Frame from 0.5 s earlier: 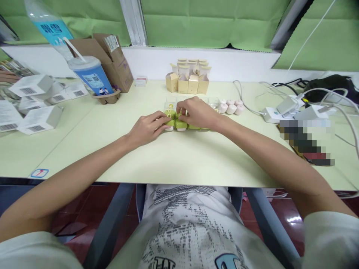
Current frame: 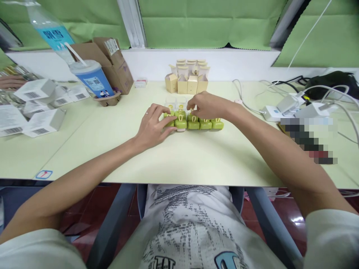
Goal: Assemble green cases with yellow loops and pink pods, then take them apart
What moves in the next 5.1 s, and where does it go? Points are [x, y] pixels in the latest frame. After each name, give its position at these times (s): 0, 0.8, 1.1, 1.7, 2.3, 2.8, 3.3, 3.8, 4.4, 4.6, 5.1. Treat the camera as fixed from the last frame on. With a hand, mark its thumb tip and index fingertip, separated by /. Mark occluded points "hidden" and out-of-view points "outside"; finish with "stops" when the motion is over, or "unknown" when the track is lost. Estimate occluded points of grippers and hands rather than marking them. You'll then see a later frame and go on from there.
green case with yellow loop: [194, 124] [194, 124] [194, 124] [195, 136] [194, 151] [190, 148] [192, 136] [185, 130] [185, 132] [186, 133] [188, 135]
green case with yellow loop: [193, 117] [193, 116] [193, 117] [195, 125] [239, 133] stops
pink pod: hidden hidden hidden hidden hidden [238, 108] [249, 83] [196, 130] stops
left hand: [177, 128]/[176, 119] [179, 129]/[177, 122] [177, 127]/[178, 122] [176, 129]/[179, 123] [199, 157]/[201, 147] [195, 144]/[199, 139] [196, 145]/[196, 130] [189, 136]/[190, 120] [193, 137]/[192, 122] [194, 137]/[193, 124] [203, 144]/[188, 129]
right hand: [195, 113]/[187, 112] [196, 113]/[187, 113] [196, 113]/[187, 114] [195, 125]/[195, 126] [230, 115]/[233, 120] [242, 107]/[240, 104] [242, 86]/[250, 79] [200, 133]/[196, 124] [199, 136]/[192, 123] [198, 137]/[191, 124] [191, 139]/[189, 125]

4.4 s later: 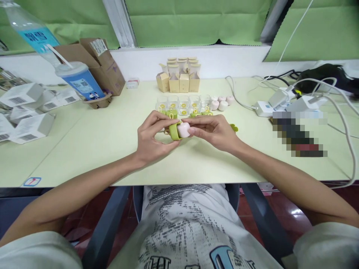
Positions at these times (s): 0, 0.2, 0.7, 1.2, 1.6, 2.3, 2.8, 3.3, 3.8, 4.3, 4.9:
green case with yellow loop: [174, 132] [176, 133] [177, 134] [190, 132] [190, 133] [191, 131] [195, 116] [183, 108] [184, 115] stops
green case with yellow loop: [234, 128] [234, 128] [234, 128] [234, 128] [234, 128] [234, 128] [234, 128] [234, 128] [234, 128] [234, 128] [214, 129]
pink pod: [183, 130] [184, 131] [185, 128] [183, 133] [182, 134] [183, 131] [187, 116] hidden hidden hidden hidden
left hand: [183, 136]/[180, 121] [184, 136]/[181, 124] [193, 143]/[177, 128] [186, 137]/[186, 130] [189, 142]/[186, 131] [187, 140]/[185, 125] [182, 136]/[182, 108] [152, 109]/[149, 103] [158, 113]/[153, 107] [156, 112]/[154, 107] [225, 137]/[242, 139]
right hand: [186, 135]/[180, 122] [186, 137]/[180, 123] [178, 139]/[178, 124] [183, 146]/[188, 128] [184, 147]/[190, 136] [184, 150]/[185, 124] [189, 127]/[190, 105] [184, 116]/[178, 108] [184, 120]/[180, 113] [182, 114]/[177, 102] [223, 109]/[224, 104]

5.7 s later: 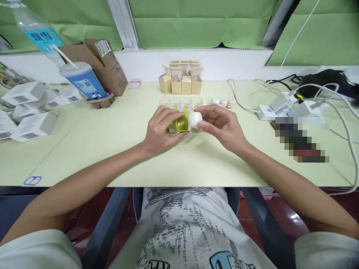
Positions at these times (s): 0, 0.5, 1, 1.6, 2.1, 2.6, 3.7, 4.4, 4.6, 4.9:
green case with yellow loop: [180, 123] [180, 127] [180, 129] [182, 128] [196, 127] [196, 128] [196, 128] [206, 110] [197, 118] [190, 122]
pink pod: [195, 120] [188, 125] [188, 127] [189, 127] [188, 129] [188, 128] [187, 127] [198, 110] [190, 119] hidden
left hand: [189, 132]/[186, 116] [193, 138]/[188, 119] [196, 138]/[186, 120] [194, 138]/[192, 121] [196, 137]/[196, 123] [195, 136]/[194, 123] [195, 135]/[194, 122] [187, 125]/[187, 126] [178, 114]/[179, 110] [158, 105]/[160, 108]
right hand: [196, 127]/[193, 113] [192, 133]/[187, 118] [191, 132]/[186, 120] [189, 142]/[191, 120] [189, 135]/[193, 122] [190, 136]/[193, 127] [197, 132]/[195, 129] [195, 123]/[201, 104] [191, 128]/[194, 109] [189, 129]/[188, 116]

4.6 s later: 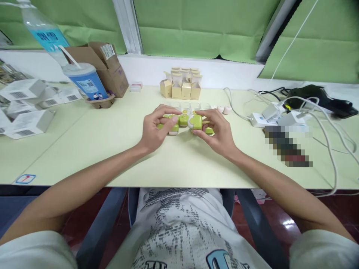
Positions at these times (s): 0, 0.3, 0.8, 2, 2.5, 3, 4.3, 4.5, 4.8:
green case with yellow loop: [197, 122] [190, 126] [185, 130] stops
pink pod: [191, 123] hidden hidden [184, 134] stops
blue drink cup with straw and cardboard holder: [90, 83] [90, 83] [90, 83] [88, 82] [107, 128] [155, 241] [163, 231] [162, 229] [163, 232]
left hand: [181, 117]/[181, 114] [161, 108]/[162, 111] [170, 131]/[171, 127] [108, 89]/[87, 90] unknown
right hand: [191, 131]/[195, 113] [189, 132]/[188, 120] [185, 133]/[182, 129] [212, 236]/[202, 234] [207, 176]/[198, 181] [203, 174]/[198, 176] stops

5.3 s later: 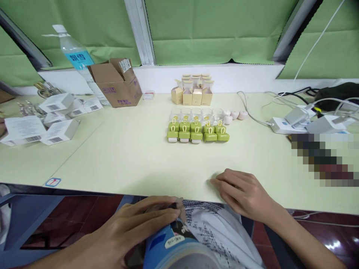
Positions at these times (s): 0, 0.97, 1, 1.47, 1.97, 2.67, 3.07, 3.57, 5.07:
green case with yellow loop: [210, 137] [210, 137] [210, 137] [210, 137] [210, 137] [210, 137] [210, 137] [208, 163] [197, 134]
green case with yellow loop: [209, 129] [209, 129] [209, 129] [209, 129] [209, 129] [209, 129] [208, 129] [203, 149] [208, 157]
pink pod: [228, 120] [228, 120] [228, 120] [228, 120] [228, 120] [228, 120] [228, 120] [228, 120] [223, 125]
blue drink cup with straw and cardboard holder: [175, 248] [124, 123] [123, 121] [113, 94] stops
right hand: [219, 185]/[213, 186] [219, 185]/[212, 186] [219, 185]/[212, 186] [219, 184]/[213, 188] [233, 158]/[223, 159] [238, 118]/[230, 114] [208, 142]/[203, 130] [208, 161]/[204, 160] [225, 136]/[220, 116]

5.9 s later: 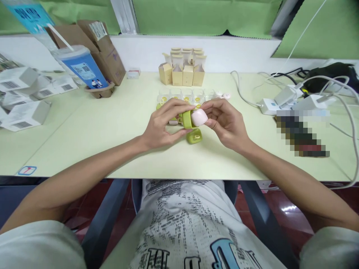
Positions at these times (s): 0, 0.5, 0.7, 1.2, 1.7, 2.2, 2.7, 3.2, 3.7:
green case with yellow loop: [187, 120] [186, 121] [190, 121] [185, 124] [188, 125] [204, 124] [201, 124] [197, 126] [192, 122]
pink pod: [199, 117] [194, 116] [197, 116] [192, 123] [194, 124] [195, 124] [193, 122] [189, 127] [184, 123]
left hand: [194, 135]/[196, 109] [199, 138]/[188, 114] [201, 143]/[197, 108] [200, 135]/[201, 118] [205, 136]/[199, 121] [205, 137]/[201, 119] [198, 128]/[191, 104] [192, 118]/[190, 105] [198, 137]/[199, 110]
right hand: [204, 123]/[202, 111] [196, 131]/[196, 109] [194, 134]/[197, 112] [197, 132]/[202, 123] [202, 134]/[203, 129] [201, 132]/[202, 126] [195, 137]/[192, 115] [194, 139]/[187, 114] [200, 126]/[202, 120]

